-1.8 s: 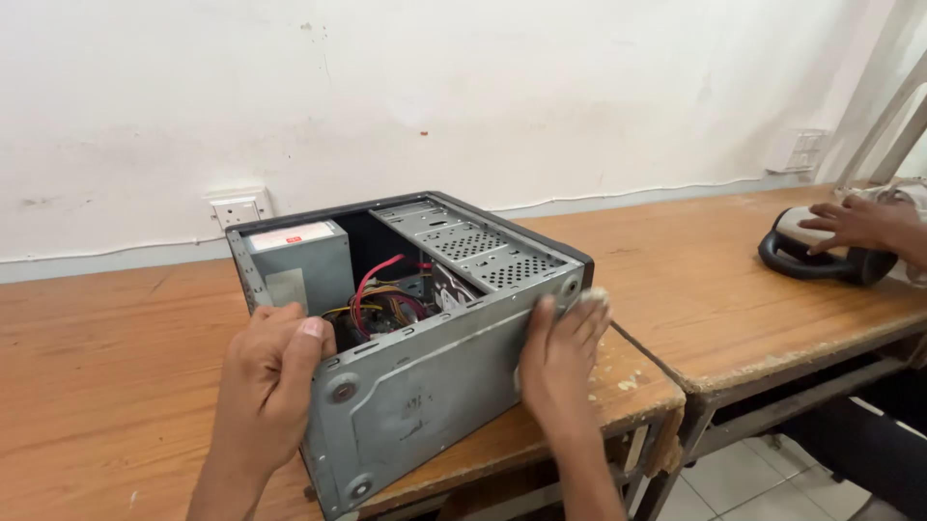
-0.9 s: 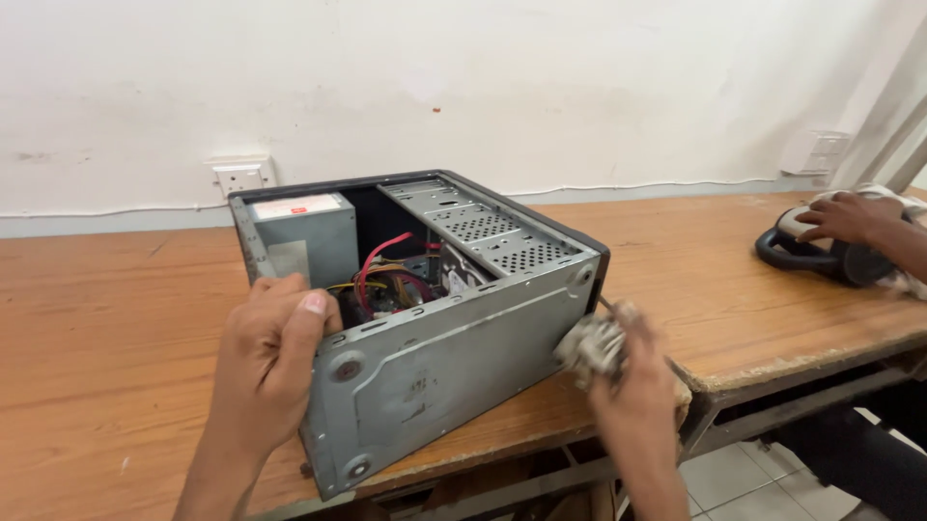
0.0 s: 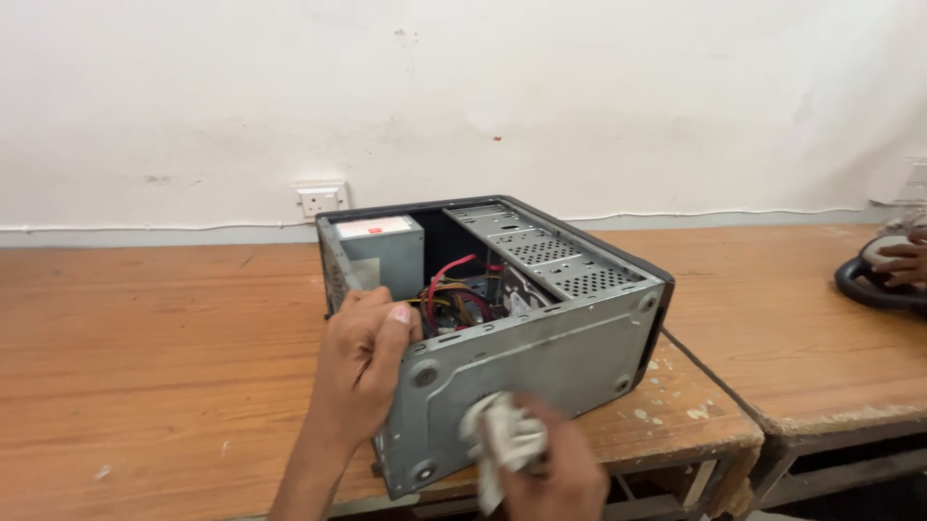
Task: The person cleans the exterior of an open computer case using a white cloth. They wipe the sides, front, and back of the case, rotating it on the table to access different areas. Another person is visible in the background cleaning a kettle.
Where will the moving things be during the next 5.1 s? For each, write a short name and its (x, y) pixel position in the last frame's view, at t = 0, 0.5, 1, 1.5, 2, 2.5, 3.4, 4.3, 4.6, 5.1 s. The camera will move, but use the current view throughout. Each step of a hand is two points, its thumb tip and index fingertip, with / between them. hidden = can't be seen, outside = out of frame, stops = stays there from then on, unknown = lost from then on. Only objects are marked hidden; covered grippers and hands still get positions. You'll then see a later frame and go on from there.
white cloth: (503, 439) (431, 480) (415, 495) (417, 490) (414, 479) (486, 341) (574, 310) (430, 380) (467, 322) (553, 305)
left hand: (404, 307)/(402, 344) (404, 308)/(407, 344) (385, 330)/(396, 351) (389, 324)/(403, 351) (394, 325)/(400, 355) (392, 324)/(399, 356) (375, 319)/(396, 357) (367, 328)/(402, 318) (375, 323)/(401, 348) (359, 322)/(402, 334)
right hand: (489, 424)/(520, 397) (434, 478)/(454, 435) (416, 494)/(430, 460) (414, 481)/(438, 461) (408, 477)/(435, 454) (473, 338)/(499, 319) (581, 282)/(561, 287) (419, 300)/(409, 206) (494, 277)/(467, 202) (420, 310)/(427, 222)

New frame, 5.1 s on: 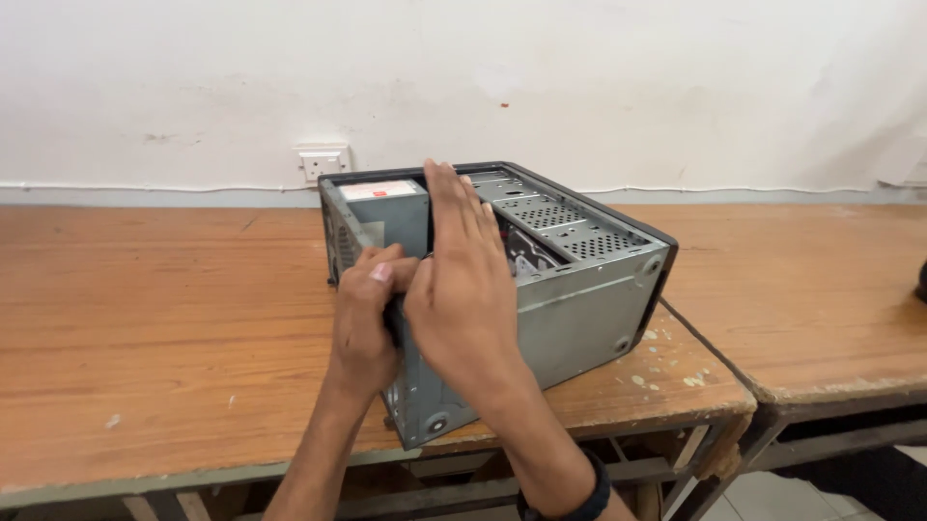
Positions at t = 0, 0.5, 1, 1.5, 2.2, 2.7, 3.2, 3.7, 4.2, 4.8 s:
white cloth: (562, 260) (623, 250) (637, 204) (643, 303) (579, 349) (619, 338) (644, 335) (666, 244) (657, 249) (663, 275)
left hand: (380, 267)/(419, 282) (398, 273)/(401, 305) (397, 269)/(399, 301) (397, 270)/(399, 304) (396, 268)/(395, 301) (406, 268)/(402, 306) (404, 264)/(407, 300) stops
right hand: (436, 260)/(443, 171) (644, 214)/(647, 157) (661, 185)/(639, 163) (679, 284)/(699, 273) (563, 348)/(626, 316) (617, 350)/(634, 317) (639, 329)/(658, 321) (645, 241)/(669, 247) (636, 252)/(668, 243) (658, 287)/(671, 264)

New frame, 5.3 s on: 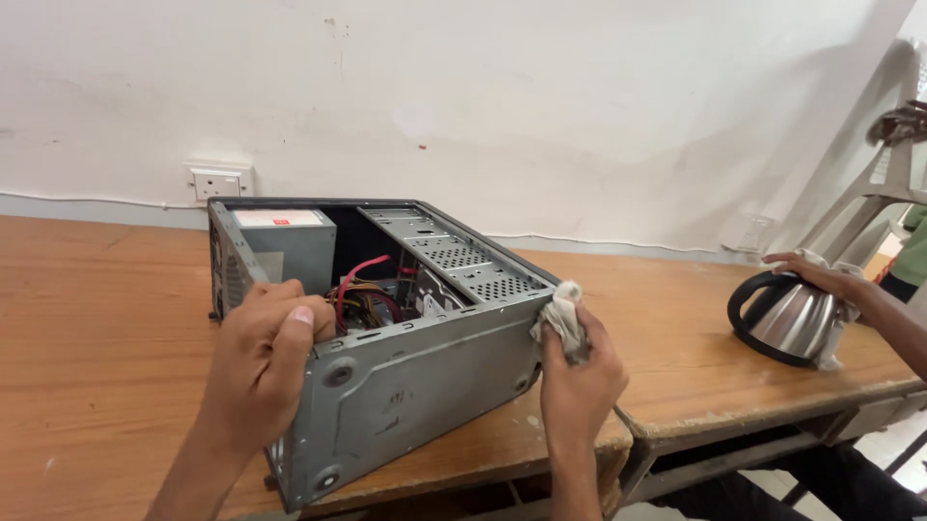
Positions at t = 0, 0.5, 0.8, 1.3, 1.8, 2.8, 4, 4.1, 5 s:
white cloth: (561, 318) (536, 344) (420, 369) (453, 360) (510, 316) (550, 349) (403, 439) (435, 432) (346, 490)
left hand: (303, 306)/(303, 347) (301, 309)/(315, 341) (307, 309)/(314, 343) (306, 313)/(304, 354) (310, 311)/(319, 345) (316, 309)/(316, 346) (313, 312)/(316, 348) (314, 314)/(321, 348) (314, 313)/(324, 343)
right hand: (549, 328)/(571, 300) (515, 348)/(539, 330) (387, 364)/(427, 342) (435, 355)/(462, 335) (501, 330)/(526, 297) (549, 344)/(564, 327) (514, 415)/(527, 384) (513, 419)/(526, 381) (323, 502)/(340, 464)

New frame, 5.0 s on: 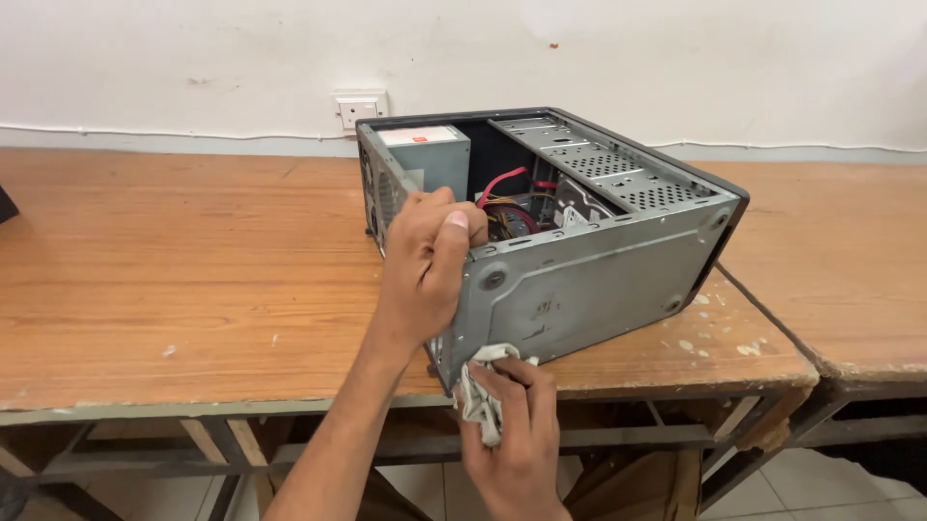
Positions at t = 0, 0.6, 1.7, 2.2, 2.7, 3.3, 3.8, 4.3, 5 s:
white cloth: (487, 385) (476, 393) (488, 354) (608, 271) (651, 255) (663, 249) (553, 258) (724, 264) (495, 321)
right hand: (466, 392)/(481, 361) (478, 427)/(455, 393) (483, 397)/(460, 367) (588, 266)/(607, 241) (627, 267)/(659, 234) (625, 248)/(659, 214) (540, 280)/(555, 241) (725, 246)/(735, 245) (492, 328)/(518, 289)

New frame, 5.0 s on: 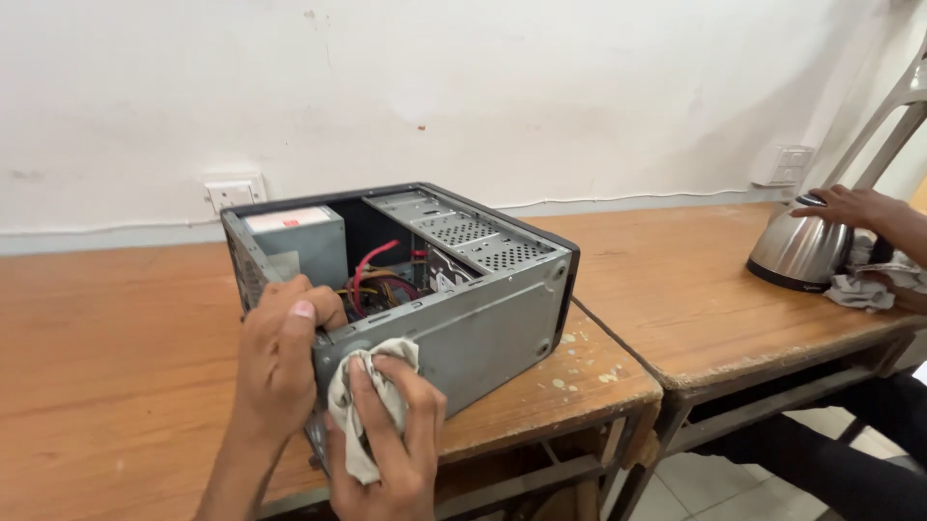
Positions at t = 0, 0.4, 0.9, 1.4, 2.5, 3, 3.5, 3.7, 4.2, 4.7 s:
white cloth: (365, 398) (468, 331) (482, 340) (491, 342) (456, 410) (476, 393) (497, 377) (553, 335) (562, 334) (565, 333)
left hand: (305, 302)/(324, 336) (316, 308)/(319, 338) (334, 315)/(323, 337) (334, 310)/(323, 338) (336, 309)/(325, 338) (332, 309)/(321, 337) stops
right hand: (364, 405)/(383, 361) (438, 346)/(487, 297) (470, 350)/(500, 306) (485, 368)/(498, 309) (451, 406)/(465, 387) (468, 395)/(484, 372) (487, 394)/(515, 350) (553, 332)/(573, 309) (562, 317)/(577, 308) (569, 315)/(575, 304)

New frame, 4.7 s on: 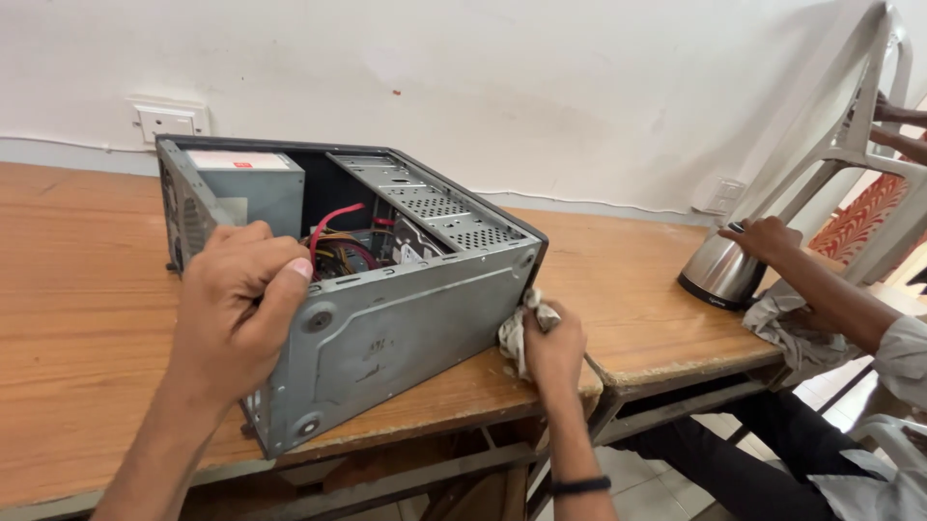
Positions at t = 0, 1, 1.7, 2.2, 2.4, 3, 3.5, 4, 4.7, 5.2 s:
white cloth: (521, 330) (514, 337) (513, 340) (482, 348) (463, 355) (520, 281) (517, 309) (520, 315) (546, 287) (523, 302)
right hand: (528, 313)/(535, 304) (507, 339)/(517, 321) (515, 349)/(522, 319) (479, 355)/(512, 324) (457, 366)/(489, 335) (518, 288)/(539, 268) (512, 310)/(535, 285) (513, 316)/(514, 281) (552, 296)/(567, 278) (518, 312)/(535, 283)

